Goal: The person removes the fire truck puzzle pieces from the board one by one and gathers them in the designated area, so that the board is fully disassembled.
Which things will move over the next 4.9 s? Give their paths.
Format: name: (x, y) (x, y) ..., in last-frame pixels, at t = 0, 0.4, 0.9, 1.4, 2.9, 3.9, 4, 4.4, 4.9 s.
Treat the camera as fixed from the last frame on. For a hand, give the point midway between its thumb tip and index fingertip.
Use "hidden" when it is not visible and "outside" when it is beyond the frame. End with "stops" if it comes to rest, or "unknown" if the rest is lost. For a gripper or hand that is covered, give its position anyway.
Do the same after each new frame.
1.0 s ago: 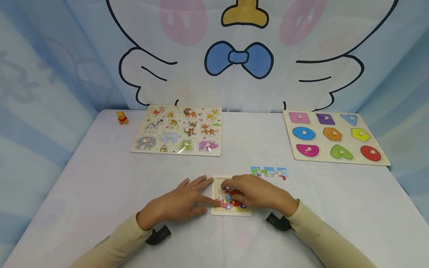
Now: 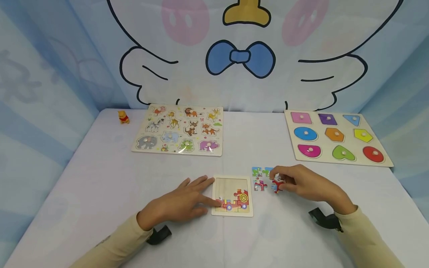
right hand: (275, 183) (272, 185) (270, 184) (270, 185) (270, 181) (253, 175) (244, 182) (236, 195) (240, 195)

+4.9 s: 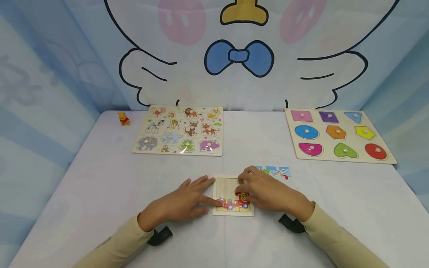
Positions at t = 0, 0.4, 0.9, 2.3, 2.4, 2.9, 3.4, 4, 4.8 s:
yellow hose reel puzzle piece: (243, 197) (243, 196) (243, 196) (259, 176) (271, 172) (288, 186) stops
right hand: (241, 195) (241, 195) (241, 194) (258, 179) (269, 176) (287, 187) (284, 184) stops

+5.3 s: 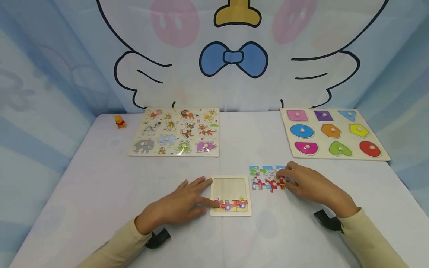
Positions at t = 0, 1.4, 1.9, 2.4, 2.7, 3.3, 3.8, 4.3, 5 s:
red truck front puzzle piece: (218, 204) (219, 205) (220, 204) (219, 203) (219, 203) (219, 204) (218, 204) (218, 205) (237, 184)
left hand: (213, 207) (212, 208) (206, 215) (205, 214) unknown
right hand: (280, 182) (220, 207) (220, 204) (220, 204) (220, 203) (217, 204) (217, 203) (217, 205) (236, 186)

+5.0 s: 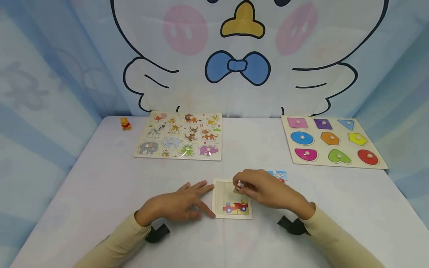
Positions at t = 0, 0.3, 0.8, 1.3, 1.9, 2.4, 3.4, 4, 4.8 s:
red truck front puzzle piece: (239, 187) (261, 181) (271, 190) (260, 201) stops
right hand: (237, 189) (259, 182) (269, 190) (260, 201) (258, 200) (258, 198) (257, 199) (258, 198) (258, 196)

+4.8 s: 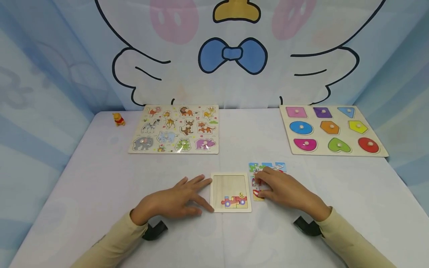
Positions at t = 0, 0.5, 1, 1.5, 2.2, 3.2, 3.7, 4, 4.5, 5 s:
truck front wheel puzzle piece: (229, 203) (229, 203) (227, 203) (228, 204) (228, 204) (227, 203) (227, 202) (228, 202) (259, 181) (273, 196)
right hand: (257, 188) (243, 184) (226, 201) (229, 202) (228, 201) (228, 203) (228, 202) (230, 202) (258, 184) (272, 195)

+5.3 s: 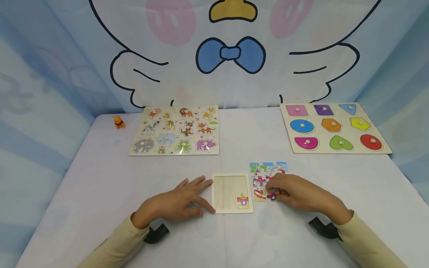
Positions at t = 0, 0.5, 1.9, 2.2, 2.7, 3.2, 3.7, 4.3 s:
right hand: (272, 196) (270, 194) (269, 190) (266, 190) (242, 196) (241, 202) stops

